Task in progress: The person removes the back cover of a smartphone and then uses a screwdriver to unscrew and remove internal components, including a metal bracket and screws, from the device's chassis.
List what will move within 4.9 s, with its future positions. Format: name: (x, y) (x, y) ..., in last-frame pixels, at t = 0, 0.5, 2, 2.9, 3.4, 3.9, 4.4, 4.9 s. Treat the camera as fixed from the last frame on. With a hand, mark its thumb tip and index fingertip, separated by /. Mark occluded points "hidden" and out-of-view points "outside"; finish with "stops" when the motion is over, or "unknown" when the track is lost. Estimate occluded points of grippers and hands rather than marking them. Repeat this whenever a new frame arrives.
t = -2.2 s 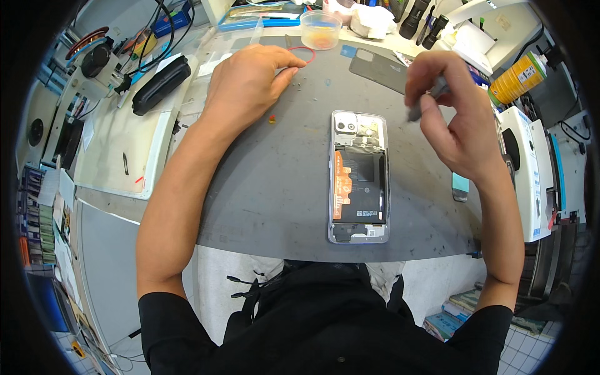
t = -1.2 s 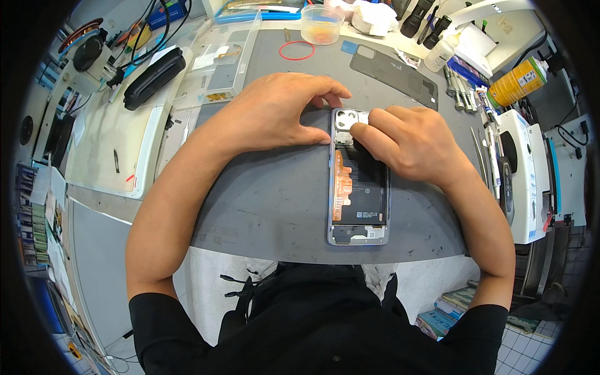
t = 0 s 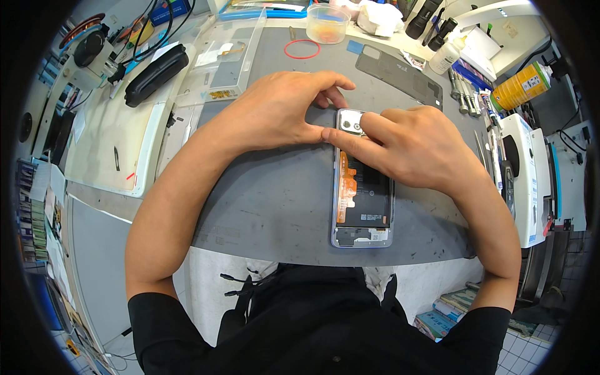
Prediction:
grey precision screwdriver: hidden hidden (453, 116) (421, 96) (413, 101) (412, 97) (425, 91) (431, 82)
silver metal camera bracket: (352, 122) (359, 115) (345, 65) stops
left hand: (319, 129)/(348, 88) (304, 107)/(344, 81) (329, 158)/(350, 105) (327, 159)/(354, 102) (328, 158)/(355, 98) (327, 157)/(354, 98) (333, 147)/(356, 96) (333, 103)/(321, 100)
right hand: (364, 151)/(343, 133) (376, 145)/(376, 135) (430, 124)/(445, 91) (400, 104)/(419, 81) (415, 108)/(424, 73) (412, 112)/(420, 77) (412, 104)/(419, 76) (414, 93)/(428, 65)

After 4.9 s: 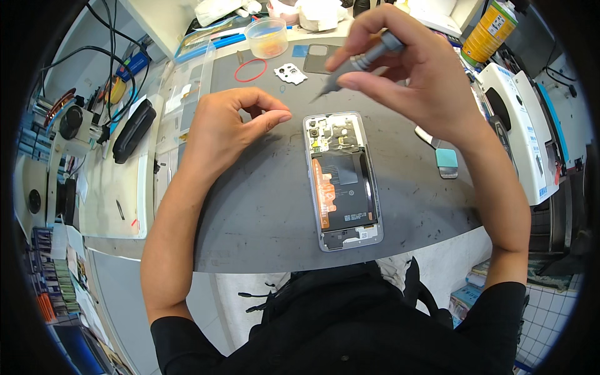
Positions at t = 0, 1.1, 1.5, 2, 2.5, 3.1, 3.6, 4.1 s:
grey precision screwdriver: (361, 63) (373, 88) (370, 81) (372, 80) (378, 80) (354, 77) (369, 99) (355, 95)
left hand: (286, 114)/(276, 115) (256, 102)/(251, 97) (250, 98)/(255, 76) (247, 93)/(257, 72) (256, 98)/(270, 77) (274, 113)/(275, 103) (250, 106)/(251, 98) (239, 94)/(255, 74)
right hand: (348, 80)/(351, 47) (374, 96)/(376, 65) (375, 93)/(372, 57) (389, 80)/(375, 53) (370, 96)/(366, 66) (342, 92)/(341, 60) (360, 114)/(358, 87) (347, 107)/(348, 83)

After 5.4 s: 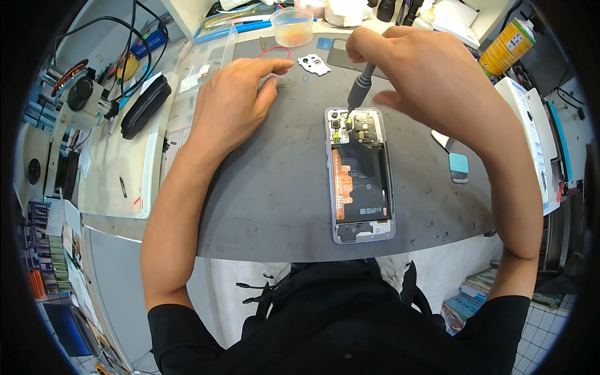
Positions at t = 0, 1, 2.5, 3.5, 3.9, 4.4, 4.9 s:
grey precision screwdriver: (362, 84) (370, 69) (359, 92) (359, 49) (359, 69) (357, 75) (345, 80)
left hand: (270, 79)/(282, 65) (301, 107)/(300, 101) (274, 84)/(272, 77) (305, 100)/(302, 91) (285, 97)/(285, 89) (292, 104)/(301, 95) (292, 112)/(312, 99)
right hand: (373, 86)/(369, 54) (363, 82)/(366, 57) (368, 111)/(364, 71) (345, 71)/(346, 28) (351, 83)/(349, 52) (347, 89)/(347, 61) (349, 86)/(354, 54)

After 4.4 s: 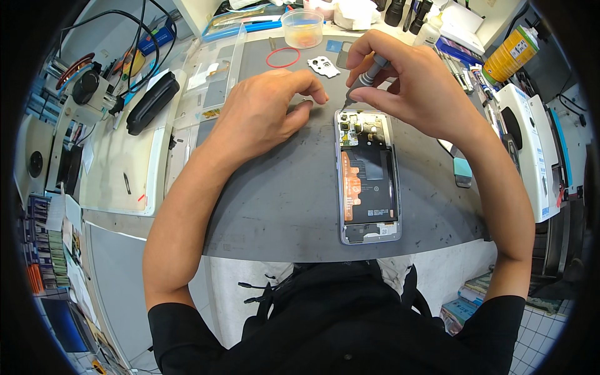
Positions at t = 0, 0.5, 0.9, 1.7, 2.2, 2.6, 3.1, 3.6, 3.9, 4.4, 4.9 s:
grey precision screwdriver: (367, 79) (354, 83) (353, 78) (352, 78) (361, 57) (442, 121) (440, 209) (464, 209) (449, 208) (446, 212) (436, 205)
left hand: (301, 105)/(310, 96) (301, 113)/(320, 101) (297, 113)/(317, 100) (308, 111)/(322, 98) (300, 96)/(301, 88) (294, 78)/(301, 60) (336, 212)/(362, 163) unknown
right hand: (356, 92)/(357, 64) (357, 89)/(364, 57) (356, 86)/(362, 45) (353, 93)/(346, 61) (355, 81)/(354, 42) (423, 141)/(429, 97) (426, 225)/(435, 196) (446, 217)/(462, 190) (436, 219)/(447, 190) (427, 227)/(439, 202) (426, 218)/(437, 185)

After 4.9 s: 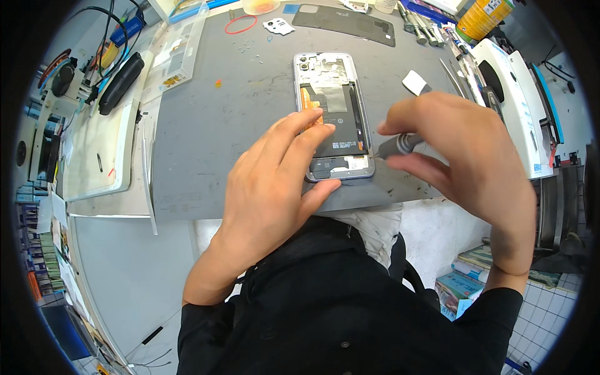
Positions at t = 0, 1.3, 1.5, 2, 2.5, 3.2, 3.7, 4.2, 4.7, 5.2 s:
grey precision screwdriver: (403, 143) (410, 134) (419, 121) (398, 129) (398, 132) (378, 134) (383, 132) (381, 143) (371, 143) (356, 136)
left hand: (325, 183)/(328, 132) (324, 180)/(324, 130) (323, 180)/(324, 139) (310, 161)/(312, 154) (306, 163)/(313, 154) (318, 171)/(321, 163) (317, 170)/(322, 161) (312, 166)/(317, 159) (313, 167)/(313, 160) (287, 159)/(288, 149)
right hand: (395, 161)/(399, 118) (400, 156)/(400, 118) (397, 152)/(410, 104) (383, 148)/(393, 112) (382, 153)/(393, 119) (389, 151)/(376, 103) (395, 147)/(380, 95) (388, 158)/(378, 130) (364, 161)/(371, 120) (347, 154)/(350, 121)

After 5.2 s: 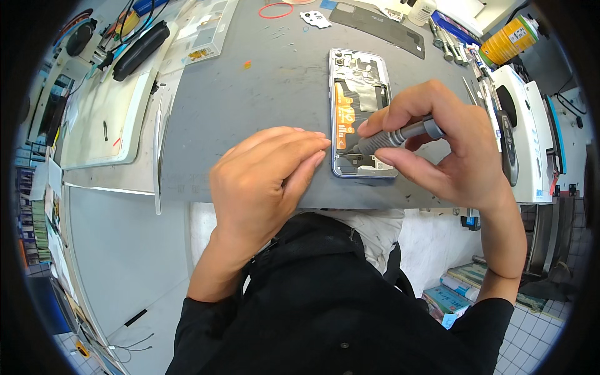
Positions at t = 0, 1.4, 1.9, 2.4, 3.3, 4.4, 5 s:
grey precision screwdriver: (394, 138) (379, 126) (400, 111) (382, 122) (429, 85) (418, 152) (402, 151)
left hand: (313, 152)/(317, 141) (317, 153)/(320, 141) (317, 152)/(317, 142) (321, 153)/(321, 143) (250, 31)/(249, 24) (333, 181)/(342, 168) (337, 179)/(346, 172)
right hand: (380, 155)/(392, 123) (387, 136)/(387, 97) (380, 139)/(397, 94) (367, 146)/(382, 99) (410, 95)/(429, 61) (402, 167)/(417, 136) (405, 161)/(402, 120)

